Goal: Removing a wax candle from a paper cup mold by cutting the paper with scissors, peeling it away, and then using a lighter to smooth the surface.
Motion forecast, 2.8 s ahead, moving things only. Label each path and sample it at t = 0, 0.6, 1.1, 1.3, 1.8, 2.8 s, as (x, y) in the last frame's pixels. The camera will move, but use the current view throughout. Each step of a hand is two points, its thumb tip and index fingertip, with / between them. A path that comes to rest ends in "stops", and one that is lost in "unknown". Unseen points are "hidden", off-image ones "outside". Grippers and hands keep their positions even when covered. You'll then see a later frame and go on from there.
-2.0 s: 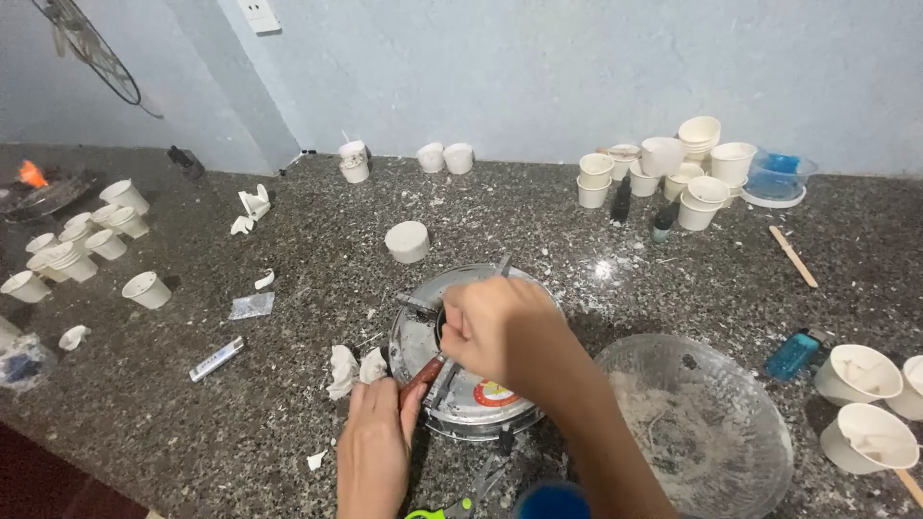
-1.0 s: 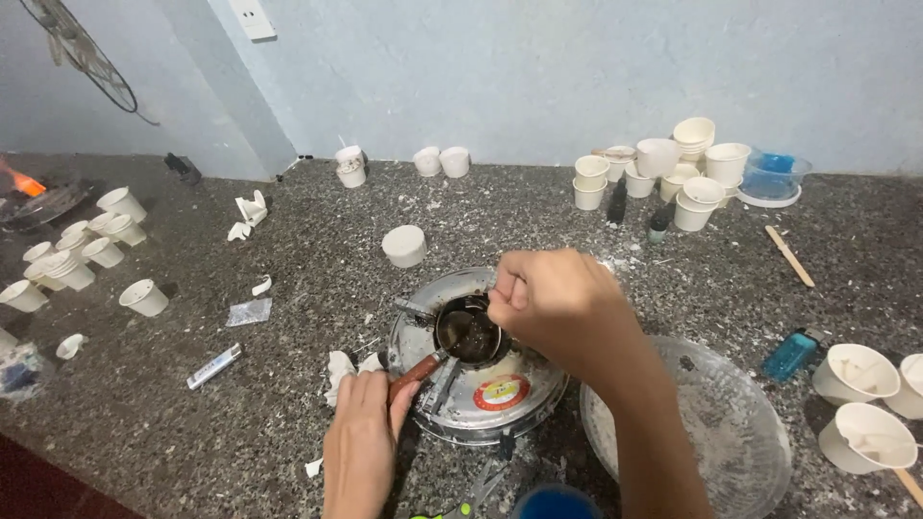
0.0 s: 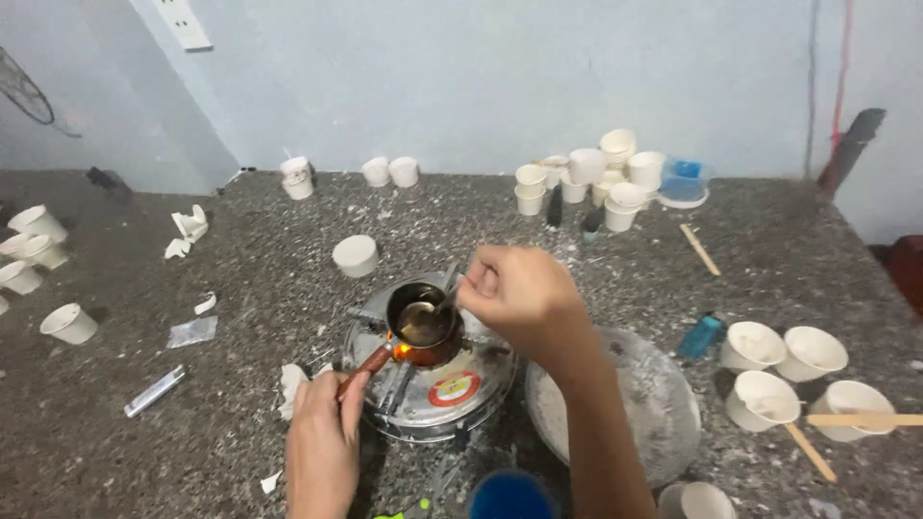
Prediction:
small black pot with wooden handle: (418, 319) (420, 338) (513, 424) (558, 472) (560, 495) (601, 497)
metal spoon: (441, 304) outside stops
white paper cup candle mold: (698, 503) (698, 503) (698, 503) (698, 503) outside (782, 510)
left hand: (361, 382)/(356, 391) (353, 402)/(351, 427) (422, 480)/(426, 517) outside outside outside
right hand: (466, 286)/(488, 306) (764, 495)/(762, 468) outside outside outside outside/(819, 507)

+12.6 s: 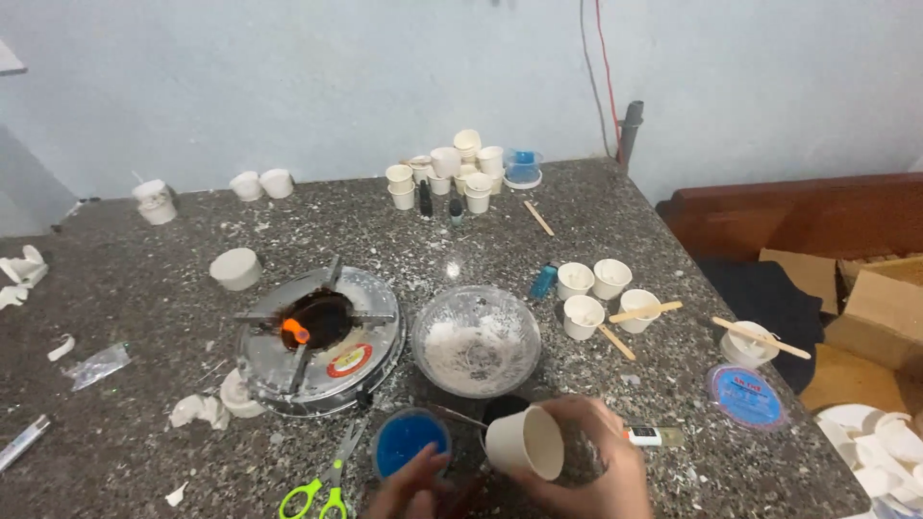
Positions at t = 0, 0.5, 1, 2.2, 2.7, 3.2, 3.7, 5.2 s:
white paper cup candle mold: (524, 443) (505, 473) (512, 489) hidden hidden outside outside outside
green-handled scissors: (333, 473) (333, 473) (333, 473) (333, 473) (333, 473) (329, 474) (319, 502) (310, 495)
right hand: (515, 474)/(538, 416) (522, 465)/(508, 445) (526, 477)/(514, 472) (616, 465)/(612, 428) outside outside/(306, 511) outside outside/(323, 485)

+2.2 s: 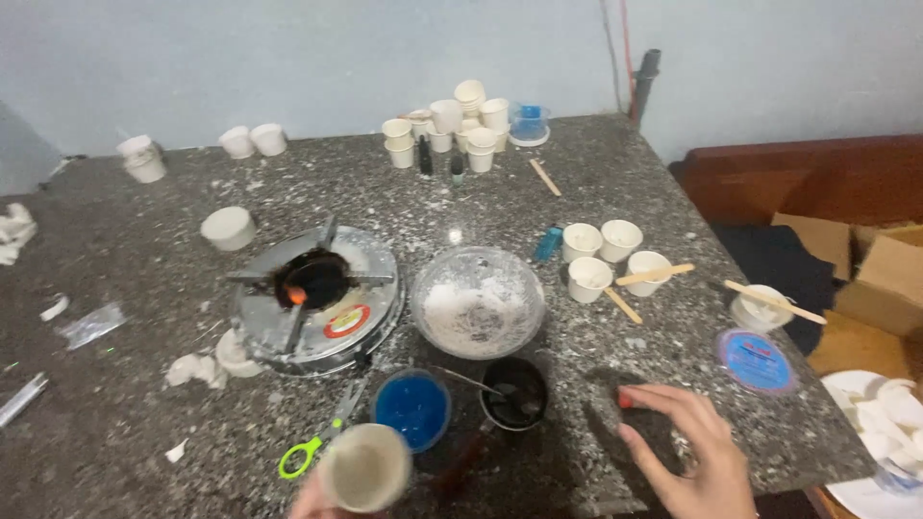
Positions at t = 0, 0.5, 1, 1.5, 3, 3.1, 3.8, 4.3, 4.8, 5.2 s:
white paper cup candle mold: hidden hidden outside outside (237, 480) (248, 453) (476, 396) (565, 404) (626, 429) (644, 363)
green-handled scissors: (329, 430) (329, 430) (328, 435) (319, 462) (306, 456) (334, 431) (568, 380) (655, 450) (702, 436) (733, 430)
right hand: (619, 429)/(616, 393) outside (326, 494)/(307, 470) (313, 513)/(347, 481) (307, 497)/(320, 446) (333, 466)/(335, 412) (553, 421)/(548, 374) (647, 470)/(642, 439) (679, 454)/(687, 413) (712, 457)/(724, 413)

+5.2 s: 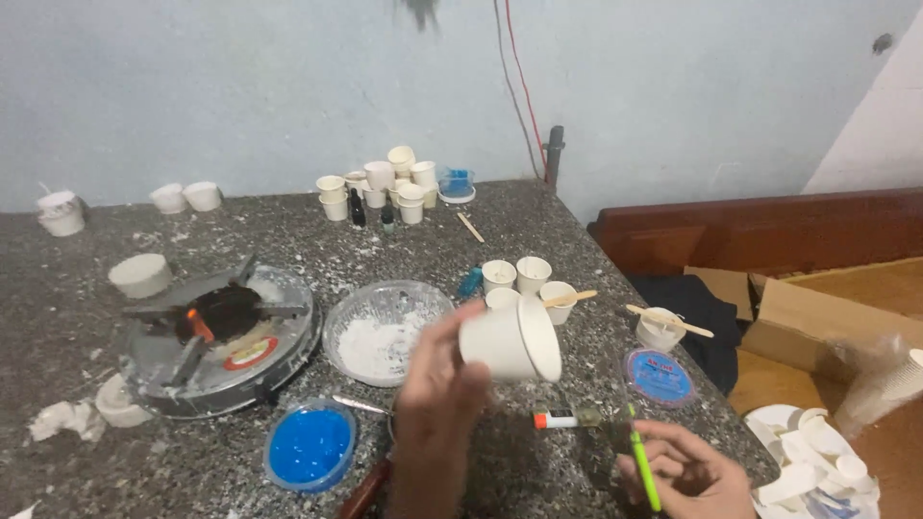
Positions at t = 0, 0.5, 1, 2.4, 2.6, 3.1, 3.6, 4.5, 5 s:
white paper cup candle mold: (511, 340) (492, 306) (511, 354) (530, 404) (528, 406) (531, 419) (547, 420) (529, 423) (479, 405)
green-handled scissors: (636, 440) (632, 420) (615, 427) (593, 484) (595, 488) (600, 502) (608, 510) (600, 498) (594, 486)
left hand: (479, 367)/(483, 323) (451, 330)/(462, 288) (479, 367)/(498, 329) (540, 397)/(542, 372) (526, 393)/(543, 374) (513, 392)/(558, 387) (538, 407)/(557, 372) (521, 406)/(540, 368) (453, 387)/(486, 360)
right hand: (621, 472)/(628, 426) (622, 448)/(624, 400) (621, 461)/(618, 413) (614, 514)/(595, 473) outside/(593, 482) outside/(603, 482) outside/(611, 501) outside/(612, 472) outside/(605, 470)

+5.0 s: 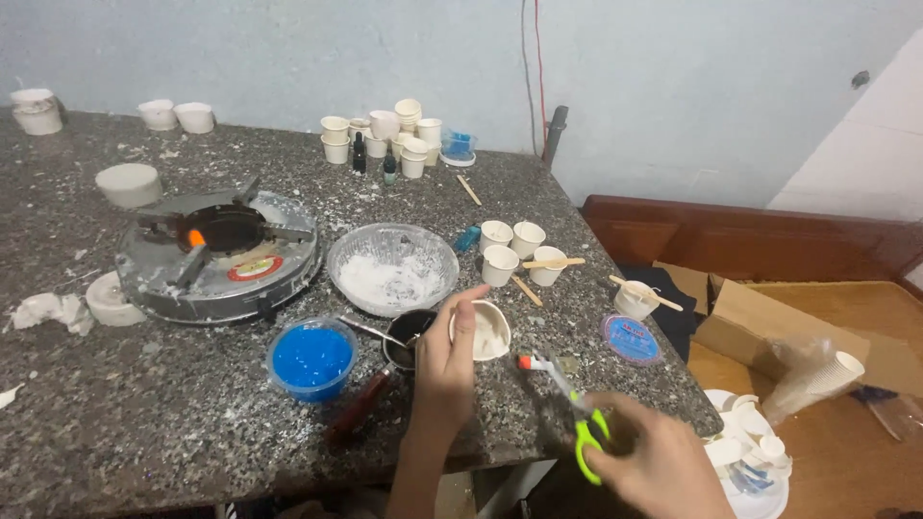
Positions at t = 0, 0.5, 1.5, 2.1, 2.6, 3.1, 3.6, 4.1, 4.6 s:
white paper cup candle mold: (485, 330) (491, 329) (540, 353) (543, 365) (551, 368) (561, 388) (584, 366) (549, 364) (558, 366)
green-handled scissors: (580, 405) (526, 383) (462, 348) stops
left hand: (464, 309)/(493, 294) (488, 312)/(485, 304) (560, 349)/(530, 331) (528, 340)/(546, 334) (532, 334)/(559, 375) (551, 357)/(563, 404) (562, 351)/(562, 337) (533, 341)/(535, 368) (535, 339)/(564, 343)
right hand: (585, 451)/(581, 407) (537, 376)/(538, 384) (558, 365)/(548, 368) (564, 370)/(554, 360) (574, 380)/(573, 383) (572, 391)/(584, 404) (592, 367)/(587, 381) (564, 376)/(568, 392) (571, 368)/(583, 389)

